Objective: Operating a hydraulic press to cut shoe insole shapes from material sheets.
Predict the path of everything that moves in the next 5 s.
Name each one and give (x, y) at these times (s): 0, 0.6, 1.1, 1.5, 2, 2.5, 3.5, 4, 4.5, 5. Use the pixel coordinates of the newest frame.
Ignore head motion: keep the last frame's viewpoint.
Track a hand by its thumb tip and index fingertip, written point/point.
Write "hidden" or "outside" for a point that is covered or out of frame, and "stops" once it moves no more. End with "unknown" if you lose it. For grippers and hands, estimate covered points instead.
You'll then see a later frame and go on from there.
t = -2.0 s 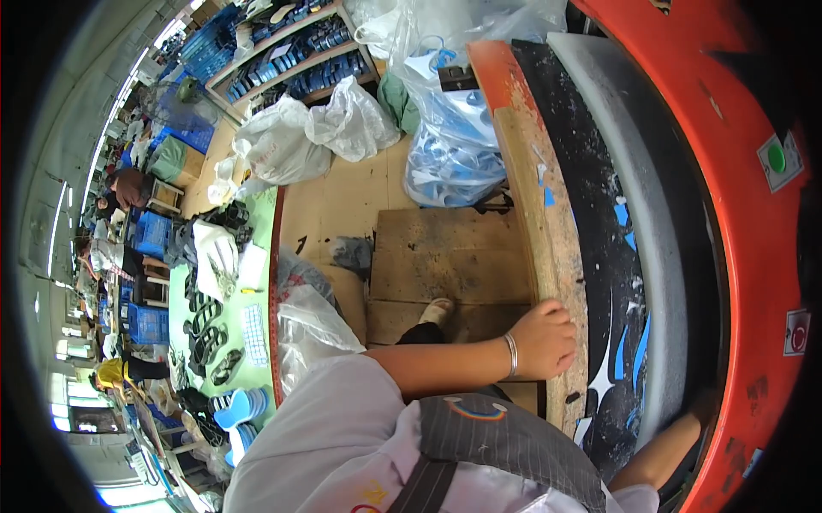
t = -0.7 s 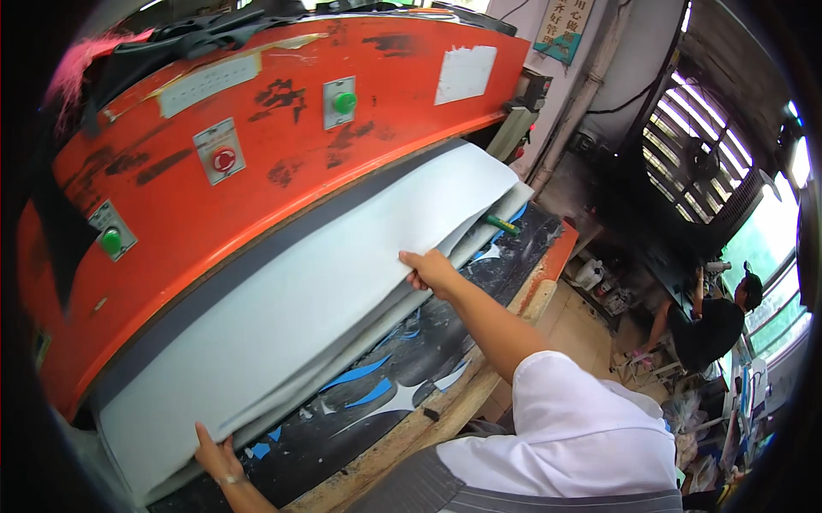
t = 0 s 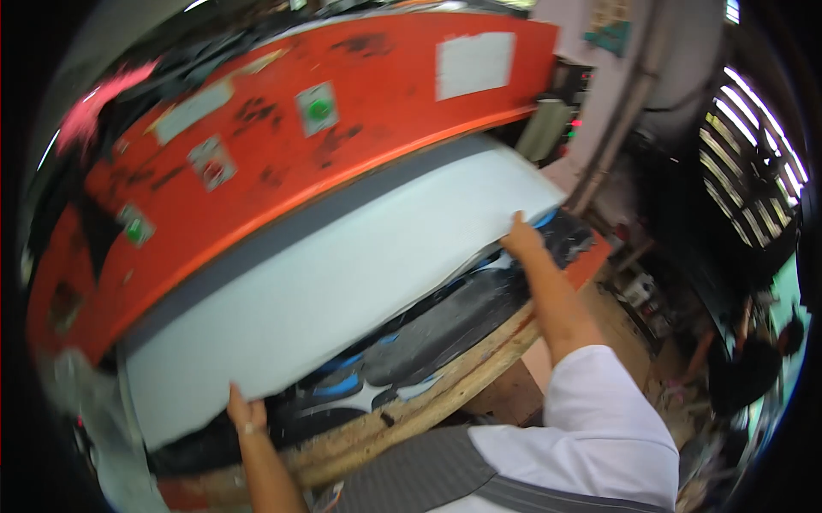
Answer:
stack of white and blue material sheets: (340, 289) (309, 304) (309, 288) (324, 283) stops
hammer with green and yellow handle: (458, 331) (444, 383) (437, 374) stops
insole-shaped metal cutting die: hidden hidden outside outside outside outside (394, 460) (449, 483) (440, 465) (438, 450)
white wax slab: hidden hidden hidden hidden hidden hidden hidden hidden (490, 3) (545, 2)
left hand: (228, 381)/(233, 372) (235, 398)/(242, 397) (214, 399)/(221, 398) (299, 391)/(300, 388) (370, 394)/(356, 390) (469, 269)/(448, 255) (462, 447)/(429, 445) (493, 474)/(435, 486) (480, 469)/(439, 469) outside/(415, 463)
right hand: (499, 238)/(515, 218) (511, 390)/(495, 361) (408, 252)/(424, 248) (424, 105)/(428, 104) outside outside outside outside outside/(478, 2) (551, 22)/(541, 20)

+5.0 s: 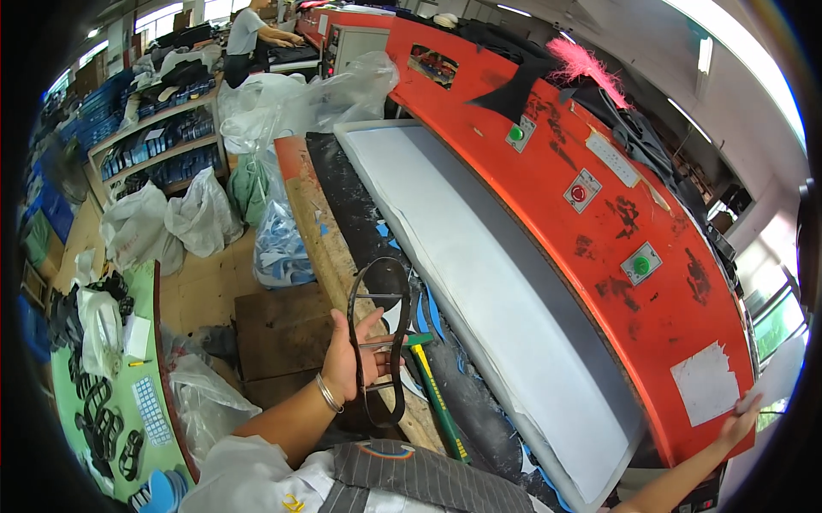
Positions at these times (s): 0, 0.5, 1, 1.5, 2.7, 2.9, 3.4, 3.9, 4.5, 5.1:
insole-shaped metal cutting die: (379, 340) (341, 289) (286, 196) (326, 163) (359, 165) (358, 162) (389, 119) (390, 110) (399, 95) (399, 95)
white wax slab: (774, 378) (383, 231) (263, 232) (334, 165) hidden hidden hidden hidden hidden hidden
left hand: (331, 310)/(380, 311) (331, 237)/(367, 259) (266, 182)/(292, 188) (321, 140)/(343, 158) (364, 116)/(364, 111) (359, 118)/(362, 114) (356, 115)/(361, 111) (357, 116)/(365, 111) (368, 103)/(373, 94) (473, 117)/(472, 123)
right hand: (760, 395)/(759, 388) (415, 246)/(415, 265) (280, 231)/(294, 252) (347, 180)/(355, 187) (342, 164)/(360, 175) (341, 161)/(356, 171) (387, 117)/(386, 119) (362, 120)/(387, 118) (400, 95)/(424, 87) (597, 180)/(609, 178)

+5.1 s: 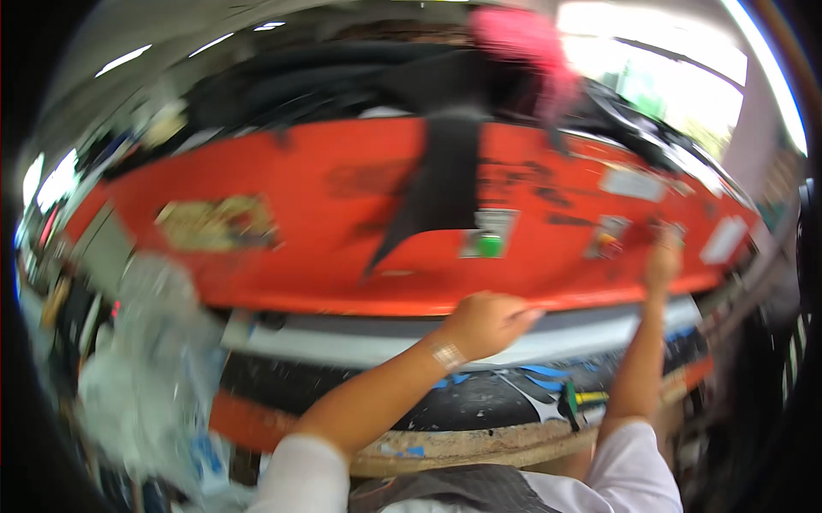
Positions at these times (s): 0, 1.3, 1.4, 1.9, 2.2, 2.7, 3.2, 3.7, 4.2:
insole-shaped metal cutting die: (271, 319) (271, 319) (271, 319) (271, 319) (271, 369) (254, 375) (241, 388) (294, 450) (317, 430)
white and blue cut insole stack: hidden hidden hidden hidden hidden hidden (240, 390) (289, 444) (276, 427)
left hand: (534, 317)/(522, 318) (406, 460)/(397, 466) (408, 459)/(399, 465) (371, 501)/(368, 501) (260, 419)/(260, 410) (249, 415)/(248, 417) (251, 416)/(244, 390) (281, 433)/(291, 393) (289, 443)/(287, 412)
right hand: (654, 235)/(660, 224) (553, 300)/(563, 284) (500, 324)/(506, 308) (292, 408)/(288, 396) (275, 418)/(268, 411) (260, 419)/(259, 417) (269, 450)/(270, 447) (309, 488)/(324, 459) (305, 447)/(328, 416)

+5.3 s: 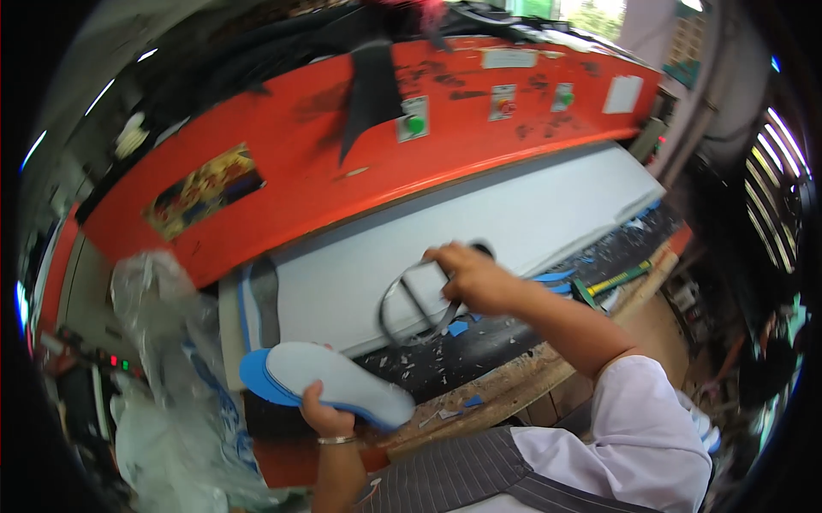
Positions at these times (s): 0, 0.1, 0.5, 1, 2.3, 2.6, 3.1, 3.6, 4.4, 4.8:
insole-shaped metal cutting die: (433, 295) (447, 266) (477, 287) (329, 298) (316, 258) (316, 258) (316, 258) (316, 258) (327, 288) (329, 293)
white and blue cut insole stack: (329, 383) (339, 387) (402, 379) stops
left hand: (322, 386)/(315, 355) (316, 395)/(314, 380) (295, 430)/(269, 428) (314, 335)/(307, 319) (477, 170)/(473, 171) (482, 130)/(474, 147) (430, 328)/(423, 338) (444, 357)/(437, 364) (357, 346)/(354, 346) (327, 326)/(310, 306)
right hand: (455, 299)/(444, 296) (464, 271)/(458, 271) (489, 343)/(489, 304) (353, 348)/(357, 313) (594, 120)/(605, 109) (586, 84)/(607, 83) (542, 81)/(555, 68) (346, 311)/(337, 300) (368, 344)/(364, 341) (368, 341)/(370, 334)

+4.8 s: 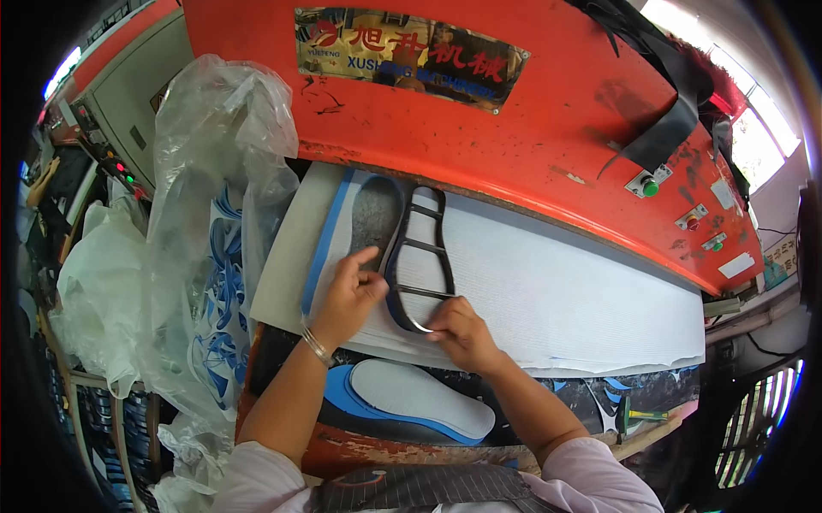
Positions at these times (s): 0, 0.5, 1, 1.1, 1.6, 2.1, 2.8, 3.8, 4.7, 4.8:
insole-shaped metal cutting die: (420, 259) (518, 317) (516, 309) (480, 323) (493, 356) (458, 251) (457, 260) hidden (452, 270) (450, 264)
blue cut insole: hidden (397, 259) (388, 380) (398, 404) stops
white and blue cut insole stack: (420, 265) (517, 325) (493, 331) (480, 332) (425, 398) (361, 413) stops
left hand: (390, 291)/(377, 254) (396, 255)/(392, 243) (432, 373)/(419, 299) (449, 381)/(416, 303) (388, 372)/(385, 339) (416, 311)/(423, 285) (423, 309)/(428, 289) (599, 299)/(579, 303) (481, 436)/(468, 438) (471, 433)/(458, 433)
right hand: (430, 337)/(438, 332) (492, 390)/(496, 373) (522, 339)/(500, 304) (504, 361)/(493, 316) (492, 381)/(469, 351) (444, 254)/(477, 241) (443, 323)/(465, 270) (710, 254)/(713, 270) (466, 305)/(462, 294) (448, 308)/(446, 296)

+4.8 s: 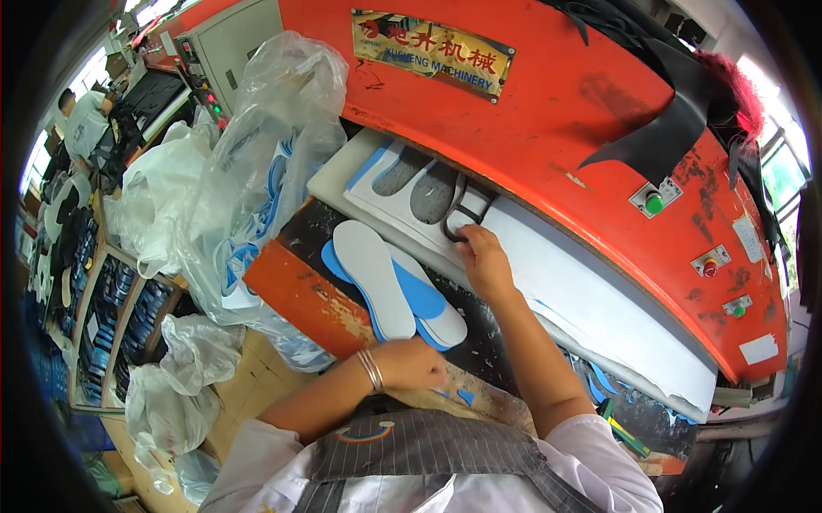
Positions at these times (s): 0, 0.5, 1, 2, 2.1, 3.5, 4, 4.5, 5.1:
insole-shaped metal cutting die: (470, 209) (450, 212) (452, 201) (459, 227) (465, 243) (593, 349) (549, 391) (567, 303) (501, 233)
white and blue cut insole stack: hidden hidden hidden (471, 242) (476, 263) (526, 313) (499, 371) (422, 316) (414, 308)
left hand: (439, 374)/(428, 373) (409, 285)/(412, 252) (415, 259)/(434, 240) (420, 266)/(430, 232) (425, 258)/(433, 224) (566, 307)/(565, 281) (558, 391)/(551, 343) (407, 256)/(386, 228) (459, 239)/(464, 226)
right hand: (459, 246)/(461, 236) (426, 265)/(431, 262) (426, 264)/(428, 255) (472, 306)/(482, 297) (483, 327)/(492, 317) (581, 379)/(601, 326) (531, 428)/(526, 384) (577, 314)/(571, 312) (488, 284)/(508, 256)

